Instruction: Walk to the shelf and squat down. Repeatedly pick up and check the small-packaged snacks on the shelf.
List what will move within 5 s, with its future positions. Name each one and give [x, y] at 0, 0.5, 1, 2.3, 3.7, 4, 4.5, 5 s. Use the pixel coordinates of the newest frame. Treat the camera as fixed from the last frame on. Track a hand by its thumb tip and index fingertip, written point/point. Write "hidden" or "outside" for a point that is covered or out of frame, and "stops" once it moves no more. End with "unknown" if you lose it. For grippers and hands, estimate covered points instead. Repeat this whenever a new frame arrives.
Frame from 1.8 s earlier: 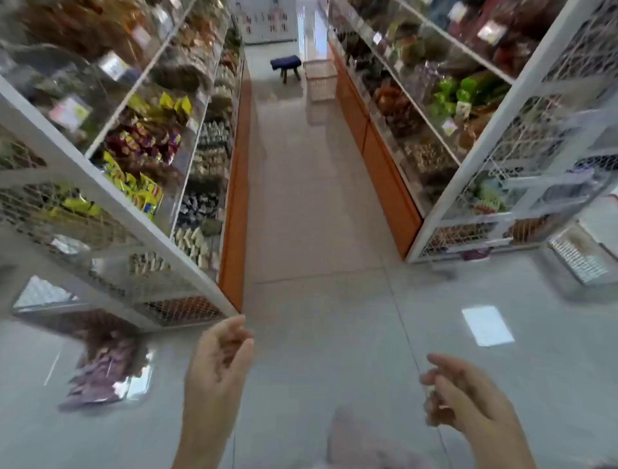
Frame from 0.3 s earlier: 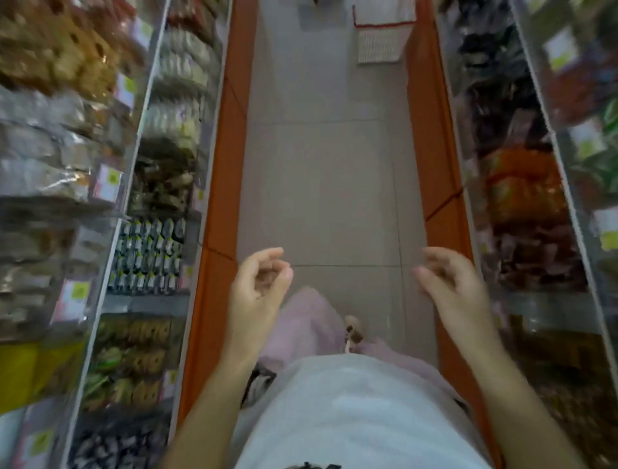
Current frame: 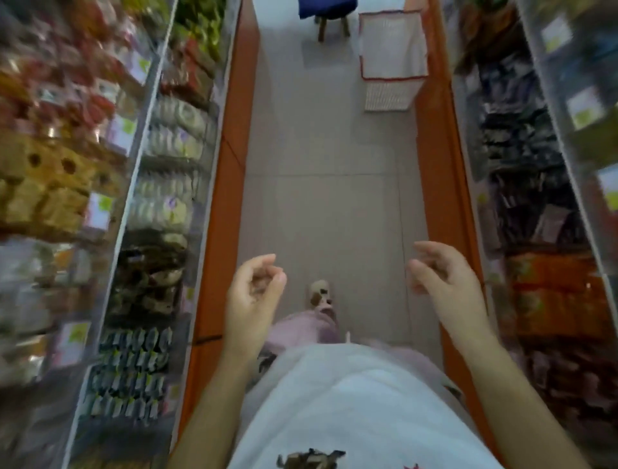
left hand: [280, 274]/[277, 255] outside outside outside outside outside outside outside
right hand: [412, 263]/[412, 244] [388, 10]/outside outside outside outside outside outside outside

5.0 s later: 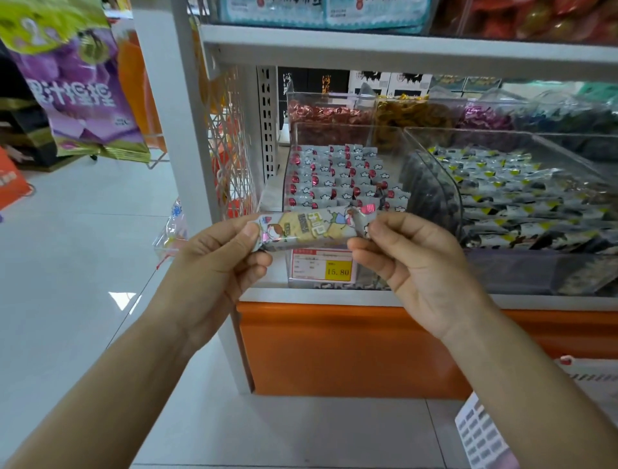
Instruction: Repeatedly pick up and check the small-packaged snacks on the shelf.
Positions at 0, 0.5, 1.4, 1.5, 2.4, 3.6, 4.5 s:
small white and yellow cartoon snack packet: [314, 227] [315, 236] [327, 258] [327, 259] [319, 268] [330, 199] hidden
left hand: [258, 231]/[278, 220] [266, 230]/[277, 194] [312, 256]/[306, 249] [308, 256]/[309, 253] [302, 240]/[298, 257] [277, 208]/[284, 186] [282, 211]/[297, 203]
right hand: [373, 232]/[368, 225] [360, 219]/[355, 222] [352, 232]/[351, 234] [351, 233]/[352, 236] [342, 246]/[340, 250] [342, 177]/[345, 163] [296, 195]/[297, 196]

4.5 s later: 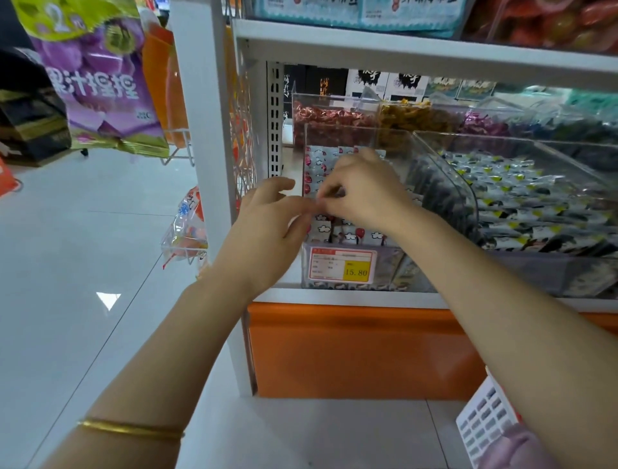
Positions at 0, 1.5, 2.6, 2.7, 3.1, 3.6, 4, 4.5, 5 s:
small white and yellow cartoon snack packet: hidden [374, 215] [386, 259] [381, 261] [382, 256] [375, 255] [373, 246] [387, 238] [369, 227]
left hand: [303, 210]/[316, 202] [314, 200]/[331, 243] [377, 254]/[368, 257] [358, 245]/[361, 261] [368, 248]/[371, 243] [344, 234]/[363, 240] [351, 244]/[356, 249] [351, 256]/[371, 243] [313, 223]/[337, 213]
right hand: [313, 194]/[313, 195] [422, 238]/[426, 225] [404, 229]/[401, 238] [401, 230]/[398, 241] [401, 230]/[395, 233] [423, 233]/[388, 243] [416, 229]/[406, 224] [438, 210]/[428, 223] [428, 213]/[431, 235]

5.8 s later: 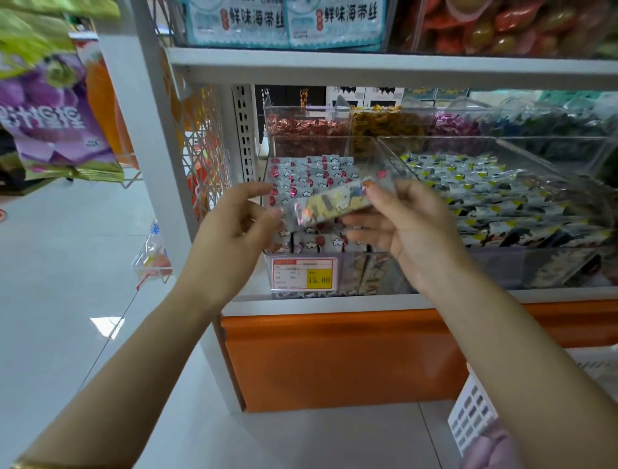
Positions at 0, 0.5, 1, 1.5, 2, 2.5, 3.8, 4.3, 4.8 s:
small white and yellow cartoon snack packet: [333, 202] [296, 190] hidden hidden hidden hidden hidden hidden hidden
small white and yellow cartoon snack packet: hidden hidden hidden [278, 190] [322, 213] [309, 217] [319, 219] [320, 239] [322, 250]
left hand: [273, 206]/[276, 184] [271, 238]/[273, 230] [262, 225]/[263, 199] [263, 222]/[260, 183] [275, 210]/[283, 208] [253, 205]/[260, 224] [286, 234]/[289, 203] [299, 235]/[303, 213] [306, 239]/[302, 247]
right hand: [367, 187]/[367, 190] [299, 173]/[303, 157] [284, 205]/[277, 216] [274, 167]/[276, 172] [372, 191]/[363, 194] [353, 236]/[347, 215] [368, 208]/[365, 222] [350, 224]/[342, 219] [342, 225]/[338, 232]

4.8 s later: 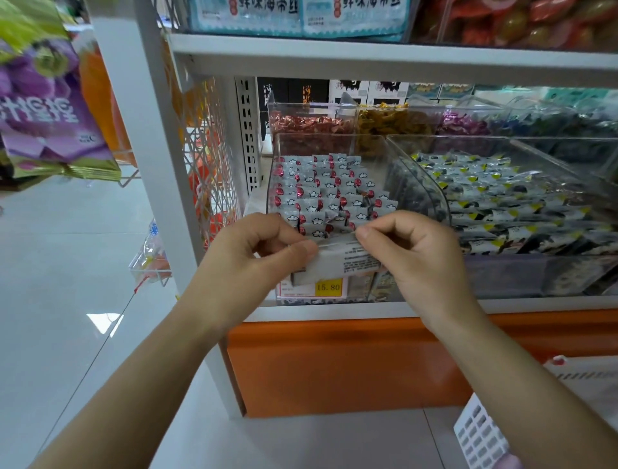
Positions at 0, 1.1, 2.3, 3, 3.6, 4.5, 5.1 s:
small white and yellow cartoon snack packet: [334, 258] [334, 261] [352, 198] [363, 196] [306, 178] hidden hidden
left hand: [318, 246]/[313, 255] [323, 249]/[332, 244] [290, 215]/[290, 210] [307, 210]/[291, 217] [298, 235]/[283, 241] [260, 222]/[267, 179] [256, 215]/[258, 166]
right hand: [356, 231]/[352, 239] [362, 234]/[354, 249] [379, 181]/[386, 188] [388, 181]/[394, 186] [304, 151]/[313, 148] [286, 183]/[280, 201] [301, 137]/[298, 137]

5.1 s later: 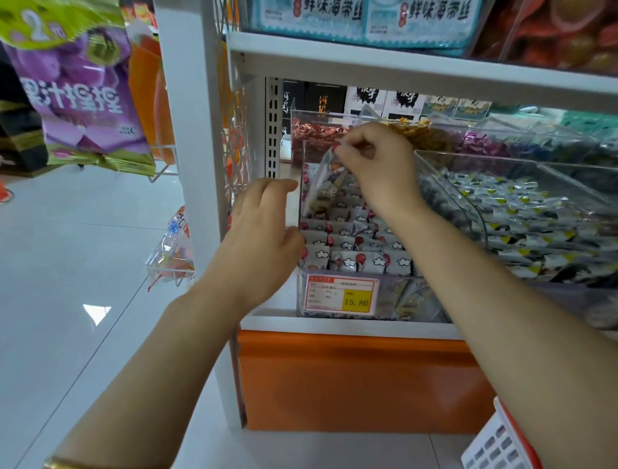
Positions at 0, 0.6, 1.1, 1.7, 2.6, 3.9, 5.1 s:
small white and yellow cartoon snack packet: [322, 181] [397, 230] [394, 233] [385, 241] [386, 277] [369, 242] hidden
left hand: [288, 221]/[295, 172] [339, 210]/[345, 239] [337, 232]/[351, 256] [343, 238]/[361, 214] [372, 252]/[353, 275] [332, 219]/[340, 230] [330, 234]/[312, 177]
right hand: [339, 145]/[336, 145] [448, 227]/[449, 228] [447, 247]/[443, 231] [428, 246]/[425, 231] [407, 247]/[408, 255] [412, 262]/[398, 223] [306, 179]/[304, 180]

